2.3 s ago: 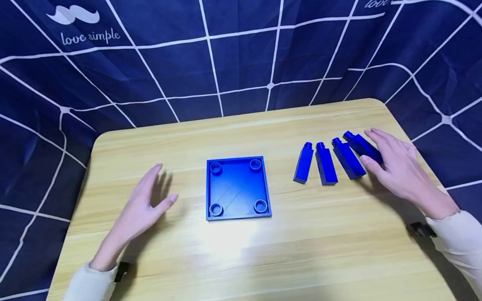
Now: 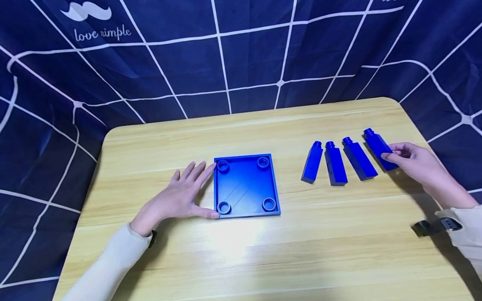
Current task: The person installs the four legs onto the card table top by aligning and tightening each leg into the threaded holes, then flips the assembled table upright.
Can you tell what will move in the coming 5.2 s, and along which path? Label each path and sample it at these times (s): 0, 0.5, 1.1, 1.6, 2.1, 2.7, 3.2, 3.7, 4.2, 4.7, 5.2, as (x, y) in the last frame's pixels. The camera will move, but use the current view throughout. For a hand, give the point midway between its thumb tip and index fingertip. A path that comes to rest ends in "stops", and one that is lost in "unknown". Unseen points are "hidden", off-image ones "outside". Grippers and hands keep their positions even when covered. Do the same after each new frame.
blue square table leg: (381, 150) (382, 147) (385, 142) (374, 145) (365, 151) (355, 149) (352, 148) (346, 150) (336, 151) (326, 148) (307, 152)
right hand: (393, 154) (395, 151) (403, 145) (388, 145) (384, 145) (368, 154) (360, 153) (353, 152) (345, 156) (335, 151) (315, 153)

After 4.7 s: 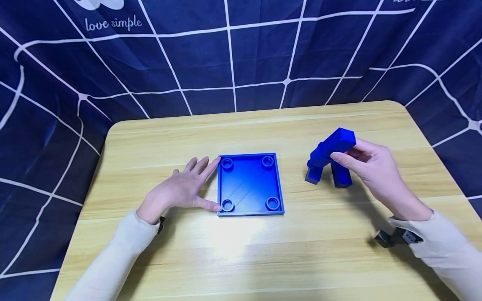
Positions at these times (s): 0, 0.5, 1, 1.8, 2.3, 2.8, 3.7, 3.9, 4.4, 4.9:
blue square table leg: (332, 148) (314, 151) (293, 154) (263, 151) (252, 148) (241, 148) (230, 150) (228, 151) stops
right hand: (342, 151) (322, 153) (302, 155) (277, 155) (260, 147) (249, 145) (237, 151) (234, 150) (233, 153) (232, 157)

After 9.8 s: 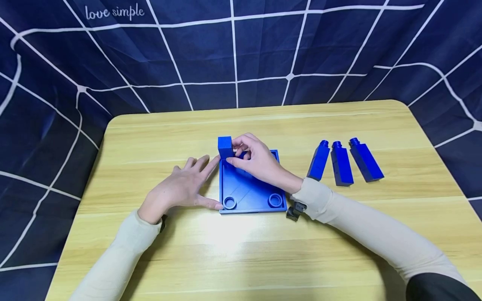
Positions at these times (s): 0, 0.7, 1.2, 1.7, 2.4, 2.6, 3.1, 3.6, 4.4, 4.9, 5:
right hand: (235, 154) (234, 153) (235, 155) (236, 154) (234, 154) (234, 154) (235, 154) (241, 152) (273, 146) (307, 140) (314, 139)

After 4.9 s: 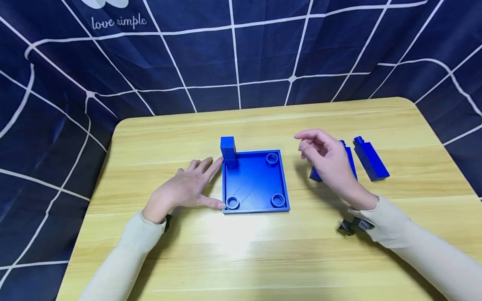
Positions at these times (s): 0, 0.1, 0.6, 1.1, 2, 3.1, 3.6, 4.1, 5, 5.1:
blue square table leg: (371, 159) (371, 159) (371, 159) (371, 159) (370, 159) hidden (376, 150) (377, 150) (357, 151) (352, 152)
right hand: (308, 140) (315, 139) (349, 144) (388, 146) (382, 156) unknown

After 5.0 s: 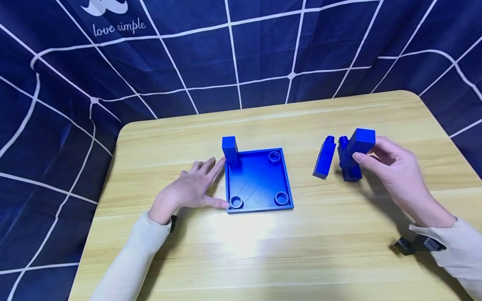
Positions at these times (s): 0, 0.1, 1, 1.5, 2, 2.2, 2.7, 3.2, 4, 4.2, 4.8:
blue square table leg: (359, 146) (355, 148) (312, 144) (293, 141) (286, 141) (283, 142) (279, 145) stops
right hand: (365, 149) (362, 148) (320, 143) (303, 140) (295, 139) (292, 140) (290, 148) (291, 152) (288, 152) stops

